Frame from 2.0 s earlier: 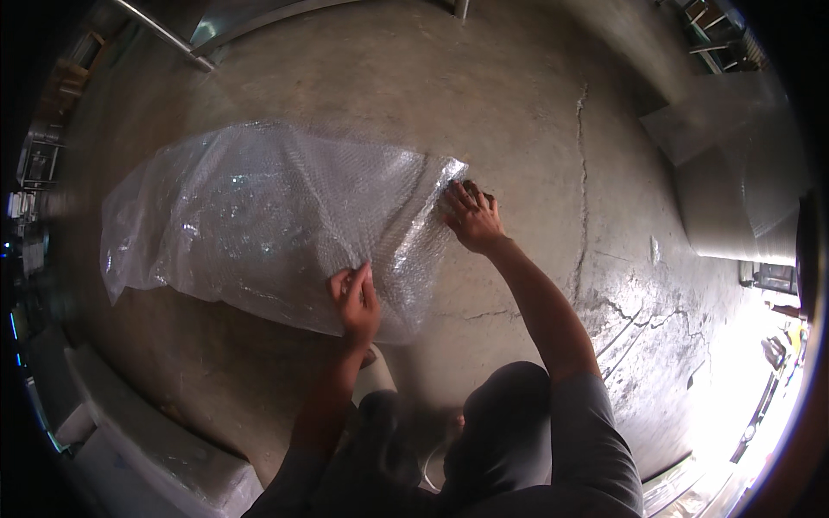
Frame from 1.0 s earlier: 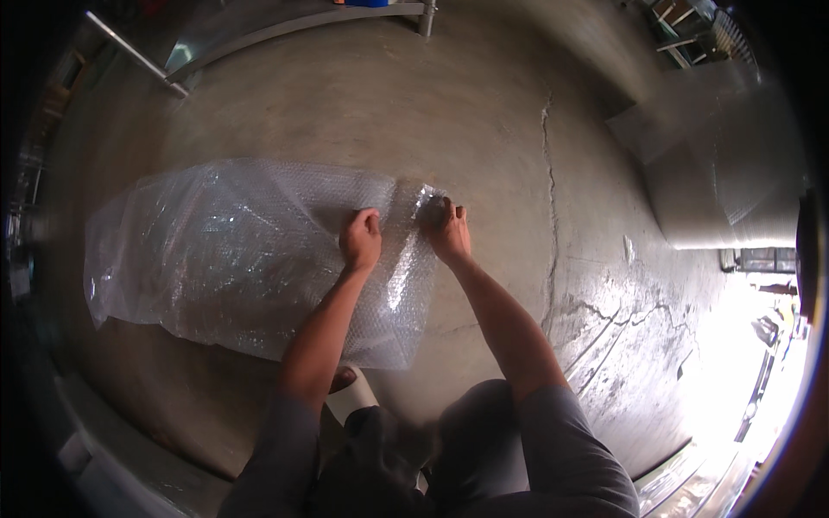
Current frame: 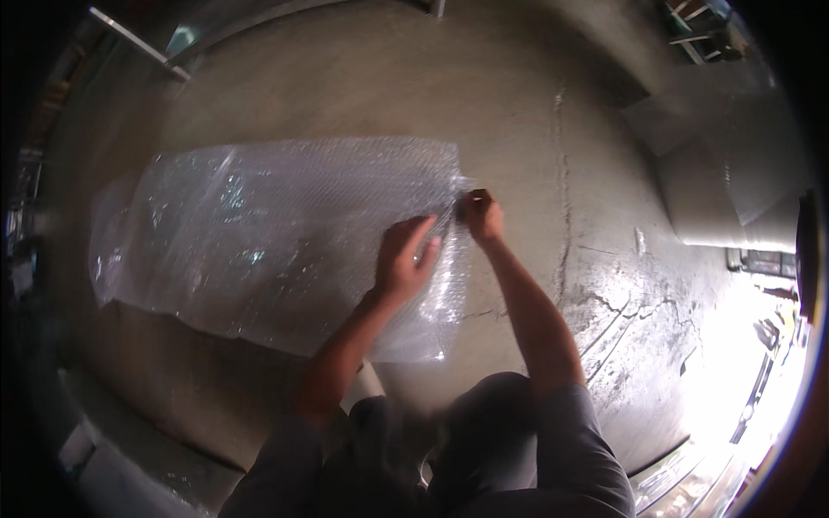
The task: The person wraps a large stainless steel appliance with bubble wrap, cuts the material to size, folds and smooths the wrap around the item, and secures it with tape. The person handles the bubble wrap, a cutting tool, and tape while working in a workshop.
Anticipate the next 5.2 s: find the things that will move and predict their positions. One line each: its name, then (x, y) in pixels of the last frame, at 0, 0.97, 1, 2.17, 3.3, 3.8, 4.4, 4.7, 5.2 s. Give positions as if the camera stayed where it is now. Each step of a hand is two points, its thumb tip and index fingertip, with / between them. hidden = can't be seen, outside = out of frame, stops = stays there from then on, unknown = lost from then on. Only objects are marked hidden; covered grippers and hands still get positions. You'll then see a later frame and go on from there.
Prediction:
clear bubble wrap sheet: (272, 240) (256, 260) (253, 262) (121, 418) hidden hidden hidden hidden hidden
left hand: (427, 242)/(422, 220) (433, 198)/(436, 176) (430, 196)/(431, 178) outside unknown
right hand: (465, 199)/(470, 198) (479, 258)/(483, 241) (484, 254)/(490, 241) unknown

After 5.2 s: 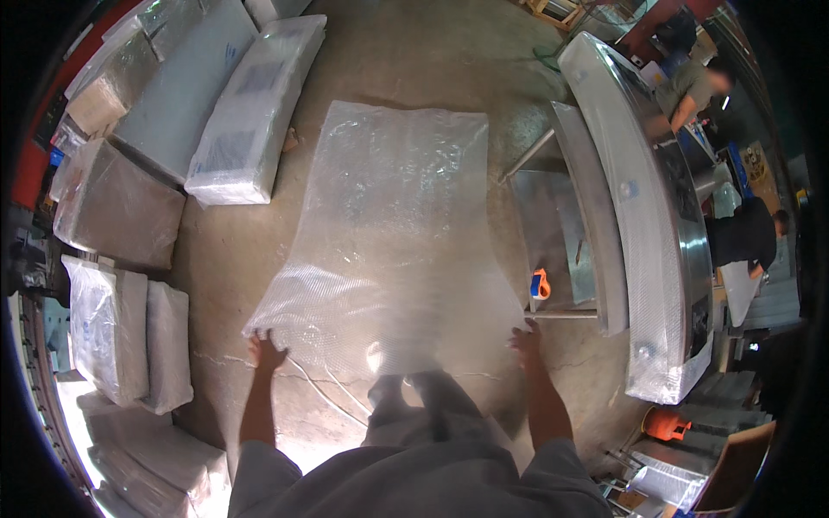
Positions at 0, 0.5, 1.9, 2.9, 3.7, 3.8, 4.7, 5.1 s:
clear bubble wrap sheet: (399, 233) (426, 229) (425, 258) (392, 272) (386, 273) (385, 279) (387, 308) (388, 315)
left hand: (288, 351)/(269, 329) (459, 334)/(441, 302) (489, 380)/(483, 378) (412, 400)/(421, 398) (374, 382)/(377, 381) (368, 380)/(372, 380) (408, 369)/(406, 377) (414, 367)/(413, 371)
right hand: (512, 330)/(524, 320) (445, 317)/(448, 302) (489, 263)/(490, 266) (364, 236)/(364, 229) (409, 208)/(407, 206) (395, 218)/(392, 215) (362, 339)/(355, 336) (363, 341)/(359, 339)

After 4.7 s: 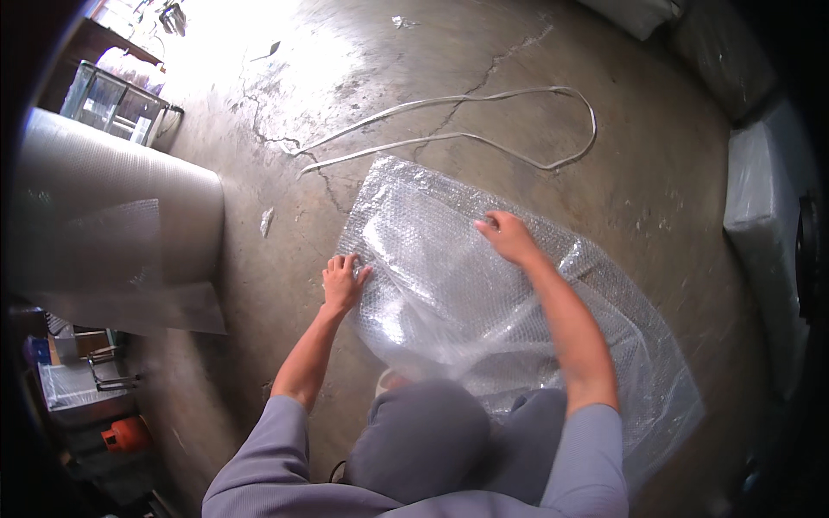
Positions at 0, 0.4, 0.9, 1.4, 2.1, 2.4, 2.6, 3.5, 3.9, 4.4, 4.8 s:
clear bubble wrap sheet: (505, 311) (491, 305) (480, 303) (468, 306) (468, 304) (466, 296) (465, 303) (463, 304) (455, 306) (489, 305) (504, 315)
left hand: (368, 270)/(357, 257) (364, 282)/(358, 275) (354, 290)/(350, 285) (321, 346)/(312, 339) (363, 227)/(363, 217) (343, 236)/(349, 247) (332, 283)/(331, 287) (317, 345)/(322, 351) (308, 356)/(311, 361) (366, 270)/(347, 249) (343, 257)/(324, 232)
right hand: (481, 226)/(493, 217) (472, 226)/(480, 220) (461, 198)/(461, 200) (451, 184)/(446, 181) (405, 227)/(396, 224) (409, 202)/(411, 196) (403, 200)/(408, 195) (356, 217)/(364, 213) (353, 211)/(367, 210) (348, 212)/(362, 197) (613, 340)/(616, 348)

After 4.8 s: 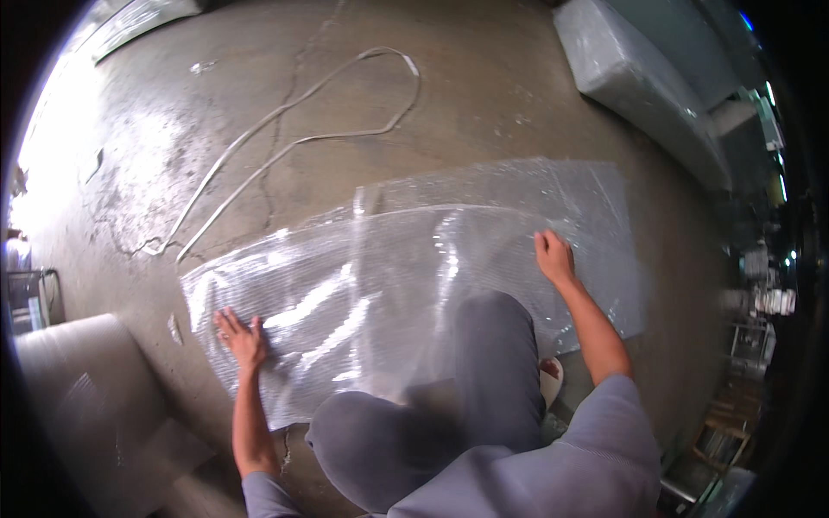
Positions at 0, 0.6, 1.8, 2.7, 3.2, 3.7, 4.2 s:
clear bubble wrap sheet: (421, 278) (484, 269) (581, 271) (566, 279) (582, 268) (538, 262) (488, 274)
left hand: (255, 319)/(225, 308) (321, 300)/(289, 286) (560, 245)/(551, 242) (546, 230)/(534, 229) (580, 206)/(558, 201) (520, 247)/(516, 208) (390, 242)/(370, 218)
right hand: (530, 238)/(538, 243) (529, 318)/(538, 300) (679, 290)/(676, 282) (655, 329)/(653, 326) (655, 340)/(642, 334) (644, 320)/(636, 314) (664, 307)/(663, 298)

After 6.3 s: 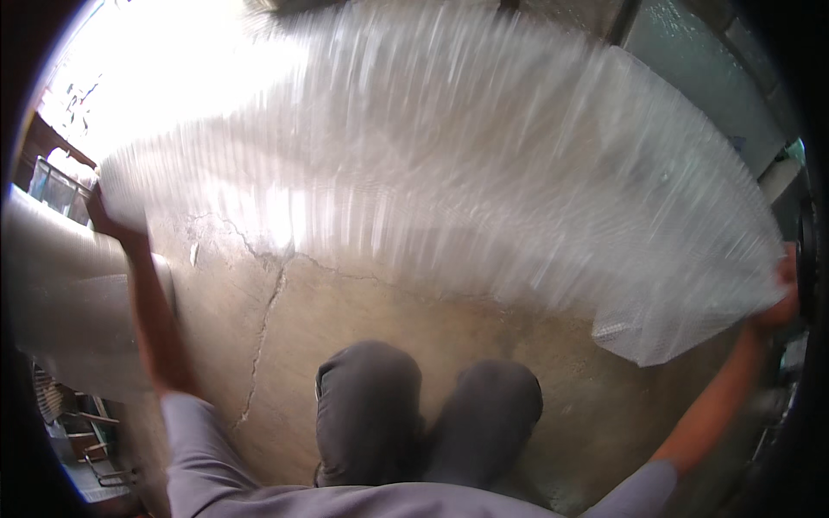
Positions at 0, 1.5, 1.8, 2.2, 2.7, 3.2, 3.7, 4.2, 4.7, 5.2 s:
clear bubble wrap sheet: (447, 168) (434, 275) (474, 279) (487, 288) (487, 276) (501, 264) (507, 272) (447, 259) (433, 256) (403, 229)
left hand: (123, 167)/(104, 165) (189, 328)/(191, 332) (206, 329)/(186, 323) (304, 339)/(293, 307) (418, 307)/(427, 275) (447, 337)/(458, 291) (465, 307)/(480, 263) (356, 307)/(345, 277) (290, 390)/(276, 351) (240, 243)/(230, 232)
right hand: (771, 259)/(792, 234) (562, 442)/(563, 430) (560, 398)/(571, 394) (611, 407)/(626, 402) (635, 301)/(638, 301) (628, 253)/(627, 255) (575, 378)/(594, 358) (598, 383)/(617, 368) (561, 423)/(569, 400) (645, 301)/(662, 278)

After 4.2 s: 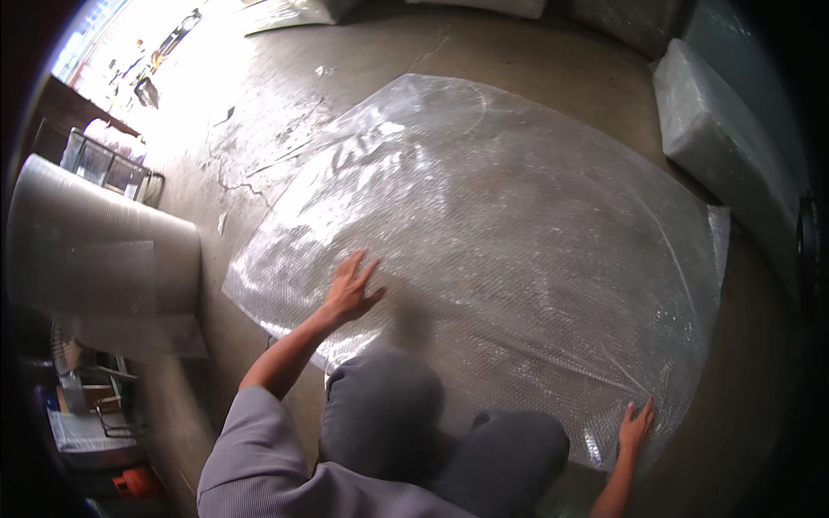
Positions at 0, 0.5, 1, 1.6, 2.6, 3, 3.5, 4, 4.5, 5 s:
clear bubble wrap sheet: (486, 253) (470, 248) (434, 213) (479, 309) (430, 233) (463, 247) (475, 276) (487, 318) (484, 350) (575, 212)
left hand: (380, 291)/(372, 258) (303, 366)/(296, 326) (268, 214)/(259, 202) (274, 282)/(284, 275) (198, 273)/(201, 255) (211, 277)/(218, 269) (178, 254)/(181, 245) (182, 267)/(183, 260) (227, 287)/(229, 280) (232, 270)/(234, 263)
right hand: (620, 409)/(643, 397) (573, 445)/(587, 422) (685, 329)/(707, 306) (654, 409)/(664, 384) (703, 396)/(710, 379) (687, 414)/(697, 395) (689, 433)/(695, 414) unknown

